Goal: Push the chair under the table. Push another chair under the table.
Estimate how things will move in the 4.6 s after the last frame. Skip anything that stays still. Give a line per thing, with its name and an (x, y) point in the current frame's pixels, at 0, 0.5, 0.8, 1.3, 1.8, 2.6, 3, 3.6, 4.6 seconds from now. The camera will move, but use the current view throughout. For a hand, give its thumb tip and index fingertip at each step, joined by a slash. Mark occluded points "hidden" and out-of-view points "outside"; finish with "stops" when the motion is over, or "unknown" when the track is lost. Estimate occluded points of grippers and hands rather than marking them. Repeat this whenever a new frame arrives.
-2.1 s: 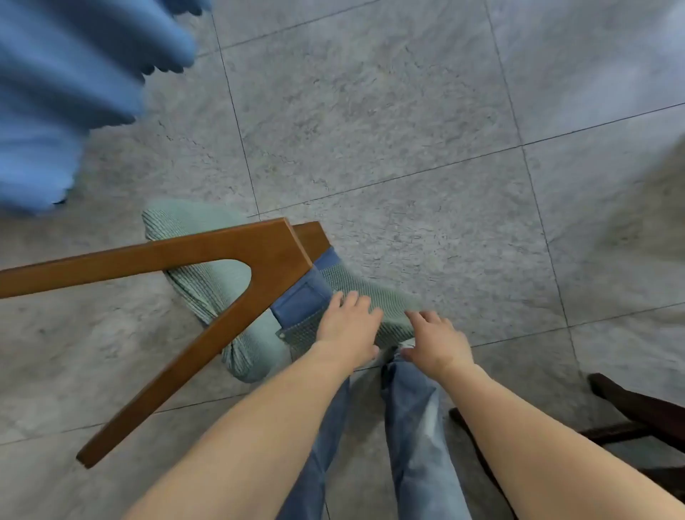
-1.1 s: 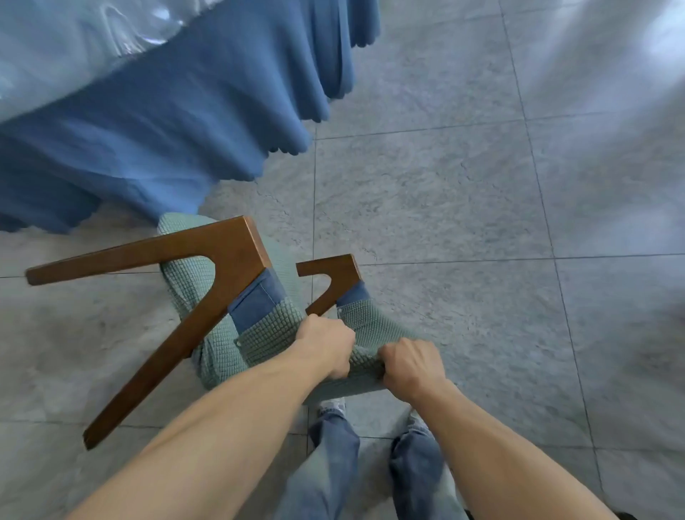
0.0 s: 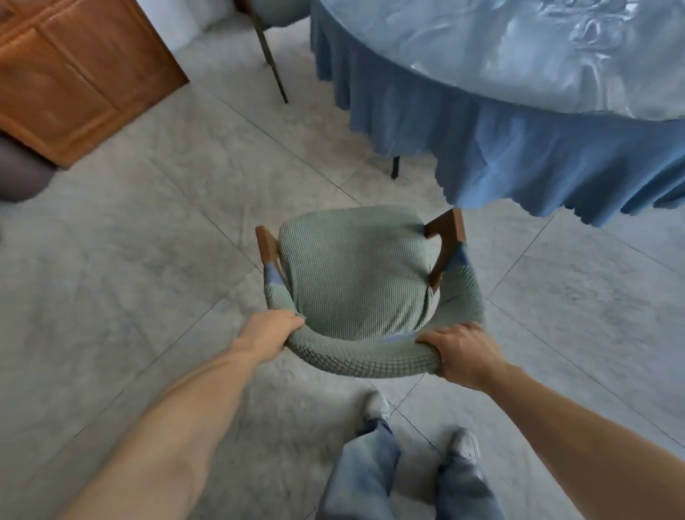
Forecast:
green-covered wooden armchair: (362, 284) (337, 293) (335, 295) (367, 275) (437, 225) (478, 184) (473, 175) (501, 173) hidden
left hand: (279, 338)/(300, 329) (274, 367)/(288, 346) (307, 388)/(328, 352) (322, 351)/(358, 325) (372, 271)/(407, 263) (395, 215)/(427, 212) (424, 233)/(426, 222) (593, 237)/(580, 236) outside
right hand: (420, 362)/(409, 340) (393, 373)/(384, 351) (402, 365)/(384, 348) (427, 331)/(412, 325) (479, 282)/(465, 278) (498, 245)/(484, 237) (502, 245)/(501, 221) (678, 296)/(672, 290) outside

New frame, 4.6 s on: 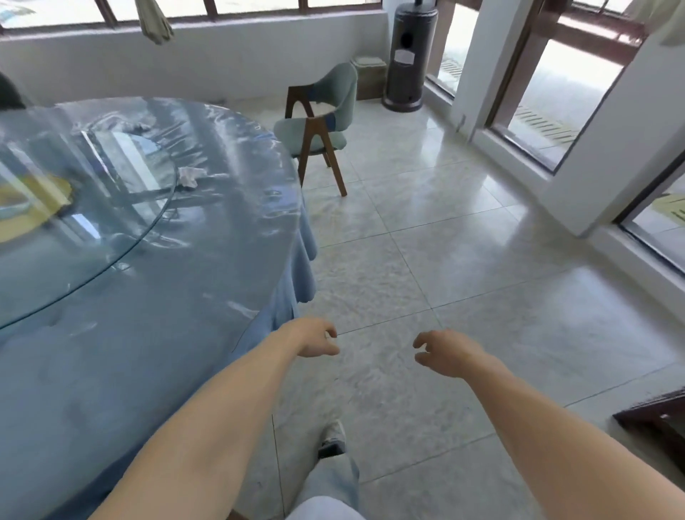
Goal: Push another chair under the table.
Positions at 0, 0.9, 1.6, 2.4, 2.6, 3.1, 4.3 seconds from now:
left hand: (338, 343)/(334, 332) (357, 205)/(353, 205) (377, 144)/(372, 148) (359, 98)/(355, 103) (363, 90)/(358, 95) (369, 72)/(363, 79) (360, 69)/(348, 87)
right hand: (414, 347)/(413, 338) (405, 204)/(404, 205) (419, 138)/(417, 140) (392, 91)/(391, 94) (393, 83)/(391, 86) (393, 62)/(390, 66) (351, 73)/(344, 77)

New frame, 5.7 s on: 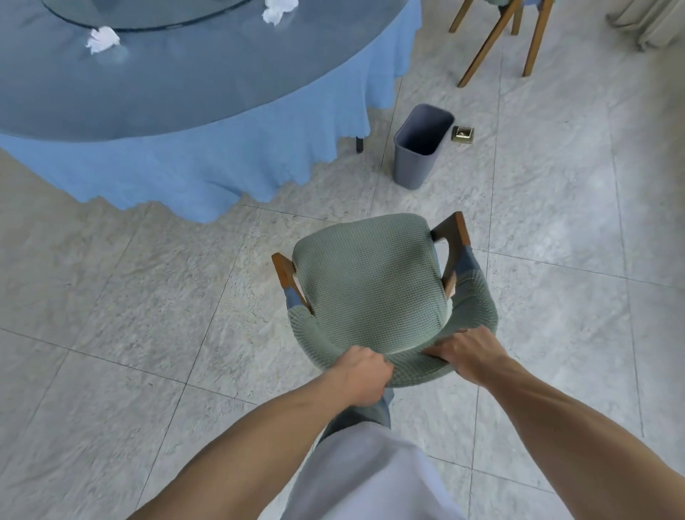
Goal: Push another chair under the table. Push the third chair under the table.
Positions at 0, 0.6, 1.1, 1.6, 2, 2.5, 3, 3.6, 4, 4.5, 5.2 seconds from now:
green-covered wooden armchair: (380, 295) (383, 256) (379, 241) stops
green-covered wooden armchair: (512, 16) (512, 16) (512, 16) (512, 16) (512, 16) (512, 16) (512, 16) (512, 16) (512, 16) (512, 16) outside
left hand: (379, 373)/(378, 363) (429, 302)/(418, 295) (530, 246)/(497, 245) (665, 165)/(637, 161) (659, 104)/(635, 102) (646, 42)/(622, 46) outside outside outside outside outside
right hand: (446, 351)/(423, 346) (475, 268)/(454, 264) (582, 224)/(566, 212) outside outside outside outside outside outside outside outside

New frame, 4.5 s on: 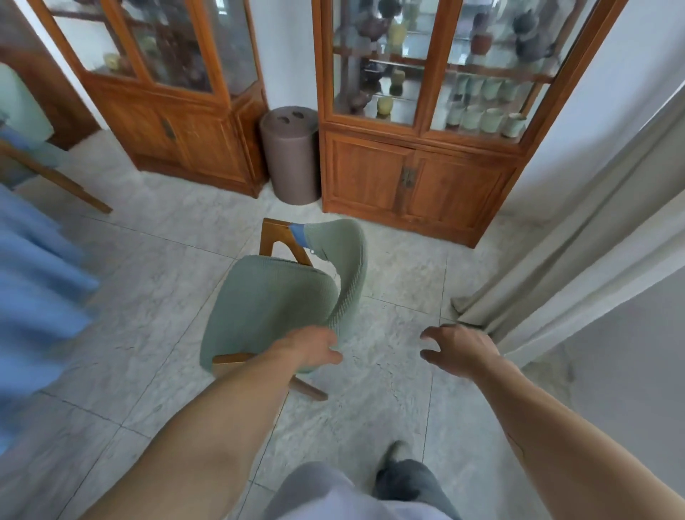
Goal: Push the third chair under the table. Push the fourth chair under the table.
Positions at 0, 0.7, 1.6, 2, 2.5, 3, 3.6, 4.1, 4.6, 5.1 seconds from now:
green-covered wooden armchair: (284, 306) (284, 306) (290, 319) (285, 315) (243, 308) (198, 322) (96, 222) stops
left hand: (343, 355)/(331, 346) (363, 293)/(339, 279) (365, 286)/(346, 286) (352, 272)/(341, 270) (296, 237)/(289, 239) (241, 263)/(232, 264) (186, 182)/(173, 196) (137, 122)/(128, 128) (95, 112)/(86, 118) (50, 103)/(46, 110)
right hand: (421, 343)/(422, 325) (389, 255)/(372, 240) (363, 246)/(353, 260) (352, 230)/(343, 247) (284, 204)/(281, 222) (234, 218)/(228, 236) (181, 162)/(175, 172) (157, 100)/(152, 107) (115, 87)/(113, 92) (69, 80)/(68, 85)

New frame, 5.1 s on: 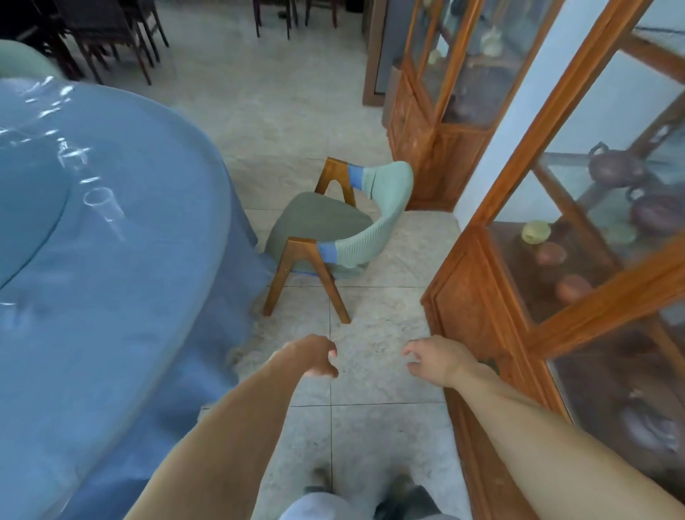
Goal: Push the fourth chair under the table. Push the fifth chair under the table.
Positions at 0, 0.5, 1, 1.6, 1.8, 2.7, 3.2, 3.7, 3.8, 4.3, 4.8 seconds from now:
green-covered wooden armchair: (332, 231) (332, 231) (332, 231) (332, 237) (334, 243) (306, 226) (296, 220) (291, 222) (288, 223) (285, 229) (285, 229)
left hand: (338, 370)/(334, 350) (373, 292)/(366, 282) (404, 238)/(392, 227) (399, 216)/(389, 199) (396, 213)/(390, 195) (377, 168)/(362, 156) (362, 154)/(346, 145) (360, 143)/(339, 153) (356, 131)/(342, 149) (315, 89)/(307, 98) (266, 66)/(257, 73)
right hand: (406, 362)/(401, 349) (433, 275)/(426, 270) (453, 217)/(443, 211) (417, 186)/(396, 185) (407, 186)/(392, 191) (369, 148)/(363, 158) (350, 129)/(345, 142) (349, 124)/(338, 135) (347, 119)/(334, 129) (318, 73)/(314, 80) (272, 45)/(266, 50)

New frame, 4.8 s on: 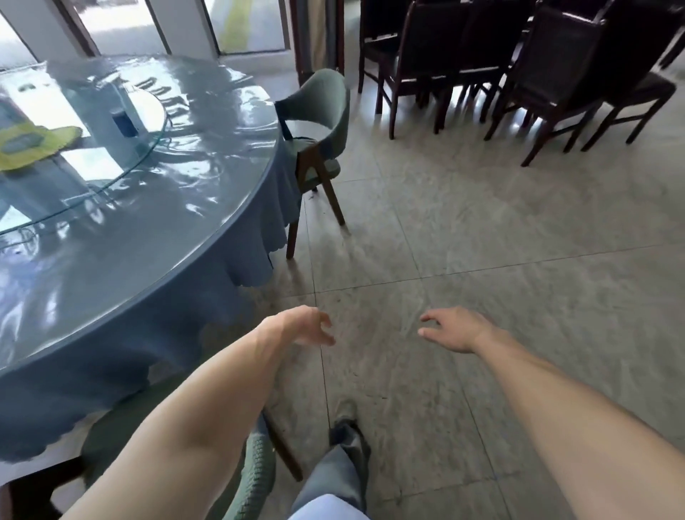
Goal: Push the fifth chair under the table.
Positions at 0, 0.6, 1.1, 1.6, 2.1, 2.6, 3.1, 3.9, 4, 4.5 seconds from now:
green-covered wooden armchair: (316, 150) (316, 150) (316, 150) (316, 150) (316, 150) (316, 150) (310, 133) (313, 119) (309, 117) (286, 115)
left hand: (334, 340)/(330, 324) (344, 216)/(339, 209) (381, 155)/(374, 155) (384, 127)/(377, 130) (358, 94)/(351, 101) (347, 89)/(337, 99) (351, 81)/(339, 96) (346, 96)/(336, 98) (341, 97)/(331, 99) (314, 111)/(305, 112)
right hand: (418, 329)/(421, 316) (402, 194)/(403, 192) (421, 143)/(418, 143) (420, 114)/(416, 116) (380, 74)/(376, 77) (349, 72)/(335, 73) (340, 75)/(331, 84) (336, 86)/(332, 90) (332, 87)/(329, 91) (304, 100)/(301, 101)

